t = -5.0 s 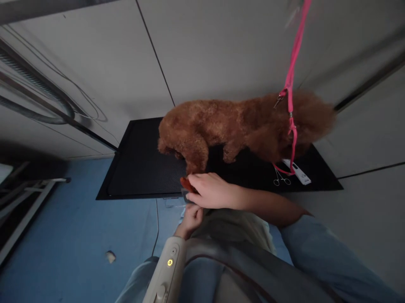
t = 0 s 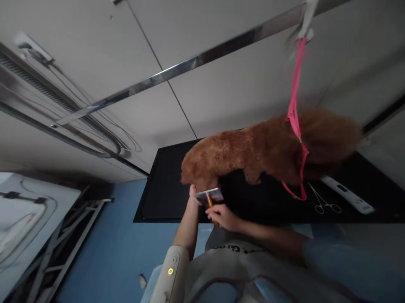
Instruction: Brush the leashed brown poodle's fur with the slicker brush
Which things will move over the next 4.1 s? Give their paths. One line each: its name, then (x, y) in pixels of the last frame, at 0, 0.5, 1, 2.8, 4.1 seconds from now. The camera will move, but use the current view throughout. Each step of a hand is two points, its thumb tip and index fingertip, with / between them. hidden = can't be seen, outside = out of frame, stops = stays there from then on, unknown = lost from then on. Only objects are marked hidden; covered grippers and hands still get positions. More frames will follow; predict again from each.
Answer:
slicker brush with orange handle: (210, 201) (196, 184) (204, 188) (223, 224) (212, 199)
left hand: (198, 178)/(204, 177) (186, 178)/(182, 174) (193, 166)/(199, 174) unknown
right hand: (206, 206)/(203, 207) (197, 203)/(192, 202) (205, 210)/(201, 208) (222, 262)/(219, 241) (218, 188)/(219, 170)

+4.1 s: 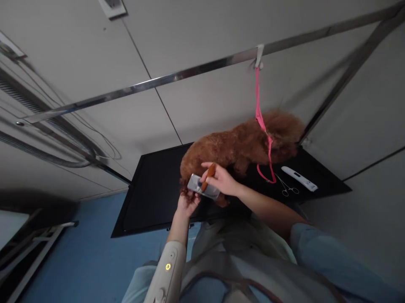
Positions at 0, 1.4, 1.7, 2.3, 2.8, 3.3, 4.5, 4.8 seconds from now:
slicker brush with orange handle: (205, 183) (200, 188) (200, 185) (204, 169) (198, 178) (192, 194) (216, 191) (209, 192)
brown poodle: hidden (237, 149) (237, 150) (237, 151) (239, 150) (236, 152) (223, 160) (224, 159)
right hand: (210, 173)/(209, 160) (204, 181)/(198, 168) (203, 181)/(197, 170) (206, 174)/(207, 165) (203, 179)/(200, 171) (203, 187)/(204, 179) (210, 199)/(221, 197) (209, 197)/(219, 194)

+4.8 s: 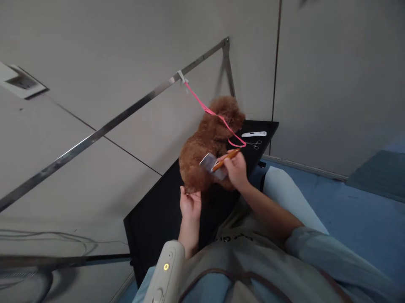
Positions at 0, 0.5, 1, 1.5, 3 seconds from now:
slicker brush with orange handle: (217, 165) (214, 176) (212, 187) (219, 156) hidden
right hand: (220, 167)/(223, 162) (224, 165)/(227, 160) (218, 166)/(220, 160) (219, 157)/(220, 151) unknown

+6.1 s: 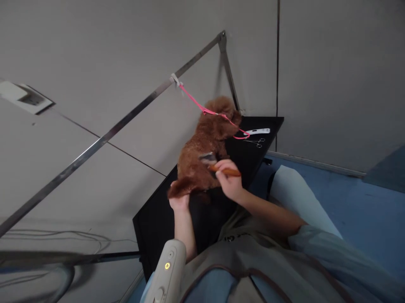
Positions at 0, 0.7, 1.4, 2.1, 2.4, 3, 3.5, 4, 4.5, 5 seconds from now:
slicker brush with orange handle: (213, 163) (206, 194) (229, 169) (221, 190) (216, 171) (207, 180) (205, 194) (209, 202) (216, 199) (220, 201)
brown poodle: (204, 146) (202, 145) (203, 146) (203, 146) (203, 146) (206, 147) (204, 151) (210, 153) stops
left hand: (172, 182)/(177, 185) (181, 198)/(187, 192) (205, 182)/(211, 178) (204, 183)/(209, 181) (206, 202)/(199, 205) (174, 163)/(182, 177) (172, 159)/(179, 173) (178, 155)/(183, 170) (178, 160)/(183, 175) (173, 165)/(178, 183)
right hand: (212, 176)/(213, 175) (214, 176)/(214, 174) (227, 169)/(228, 167) (229, 183)/(229, 180) (220, 164)/(223, 163) (213, 196)/(209, 196) (210, 209)/(204, 209) (208, 212)/(203, 211) (223, 206)/(217, 209) (224, 207)/(217, 210)

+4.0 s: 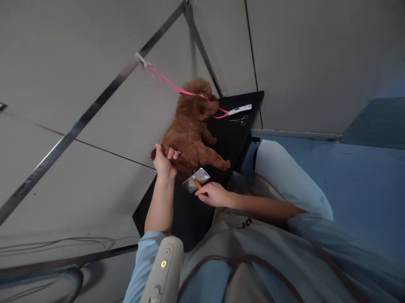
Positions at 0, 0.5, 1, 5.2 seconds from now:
slicker brush with orange handle: (197, 182) (203, 177) (207, 178) (215, 211)
left hand: (154, 137)/(163, 152) (155, 142)/(164, 158) (151, 148)/(160, 166) (188, 181)/(190, 182)
right hand: (198, 190)/(193, 191) (211, 182)/(205, 186) (211, 183)/(206, 187) (222, 214)/(218, 216)

